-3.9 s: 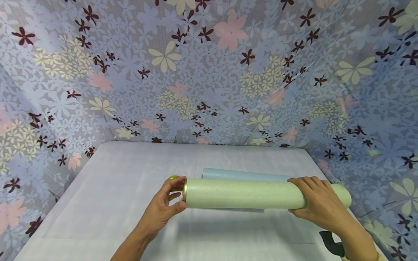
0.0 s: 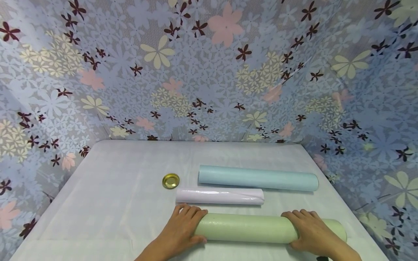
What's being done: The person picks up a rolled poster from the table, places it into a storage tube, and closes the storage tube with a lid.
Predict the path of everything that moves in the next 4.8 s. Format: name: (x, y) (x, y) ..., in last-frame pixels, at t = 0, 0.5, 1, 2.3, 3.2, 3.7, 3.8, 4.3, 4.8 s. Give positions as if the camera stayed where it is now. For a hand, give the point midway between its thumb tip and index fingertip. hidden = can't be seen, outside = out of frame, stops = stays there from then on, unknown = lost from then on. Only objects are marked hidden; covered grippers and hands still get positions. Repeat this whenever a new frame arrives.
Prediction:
left hand: (212, 225) (212, 226) (213, 221) (204, 190) (209, 197) (213, 198) stops
right hand: (288, 230) (287, 232) (284, 220) (282, 174) (275, 180) stops

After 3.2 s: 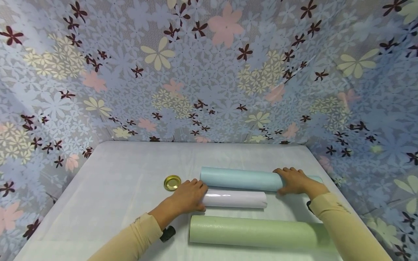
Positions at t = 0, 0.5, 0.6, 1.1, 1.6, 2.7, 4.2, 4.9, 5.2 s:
light blue storage tube: (261, 181) (261, 181) (261, 180) (261, 181) (261, 181) (268, 172) (287, 160) (292, 156) (293, 157)
white rolled poster: (222, 199) (223, 199) (223, 199) (223, 199) (221, 199) (216, 193) (182, 177) (164, 171) (158, 171)
left hand: (211, 200) (215, 201) (215, 201) (216, 201) (215, 200) (208, 193) (174, 179) (156, 174) (151, 173)
right hand: (278, 182) (279, 183) (278, 183) (279, 184) (280, 183) (288, 173) (308, 163) (312, 160) (313, 159)

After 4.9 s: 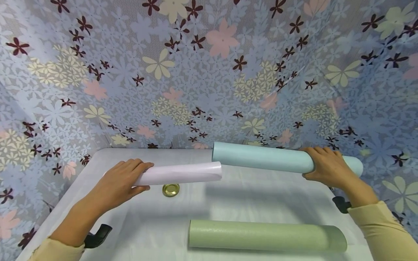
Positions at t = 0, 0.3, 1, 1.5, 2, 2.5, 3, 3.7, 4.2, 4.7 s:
light blue storage tube: (286, 159) (287, 160) (288, 160) (287, 161) (285, 163) (283, 163) (282, 164) (279, 164) (275, 165) (272, 165)
white rolled poster: (165, 175) (158, 174) (152, 170) (150, 168) (151, 167) (156, 168) (159, 168) (166, 167) (171, 167) (177, 168)
left hand: (156, 177) (151, 177) (145, 173) (145, 171) (146, 171) (148, 172) (150, 172) (156, 171) (161, 170) (166, 170)
right hand: (305, 162) (306, 162) (307, 162) (306, 164) (305, 164) (303, 165) (302, 165) (299, 165) (295, 165) (292, 165)

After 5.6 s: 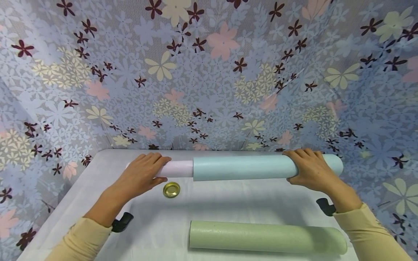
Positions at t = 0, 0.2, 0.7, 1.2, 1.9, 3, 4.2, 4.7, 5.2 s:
light blue storage tube: (268, 167) (267, 167) (264, 167) (262, 166) (258, 165) (263, 165) stops
left hand: (174, 171) (176, 171) (182, 170) (185, 169) (188, 167) (185, 168) (158, 167) (156, 168) (156, 171)
right hand: (290, 166) (288, 167) (287, 166) (284, 164) (281, 164) (285, 164) (288, 165) stops

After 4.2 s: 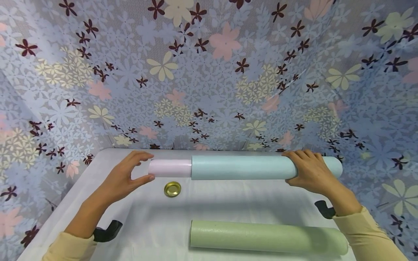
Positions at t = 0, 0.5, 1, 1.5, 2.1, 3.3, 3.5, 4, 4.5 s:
left hand: (159, 167) (157, 168) (157, 171) (157, 171) (164, 169) (188, 169) (191, 169) (195, 169) (196, 169)

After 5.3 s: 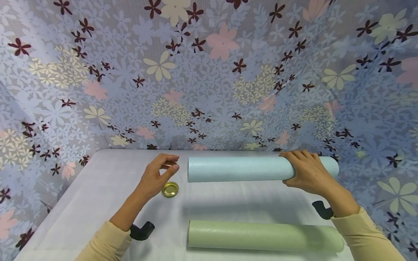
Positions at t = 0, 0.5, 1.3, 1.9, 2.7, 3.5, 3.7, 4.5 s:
left hand: (184, 162) (185, 171) (184, 182) (183, 185) (182, 187) (179, 186) stops

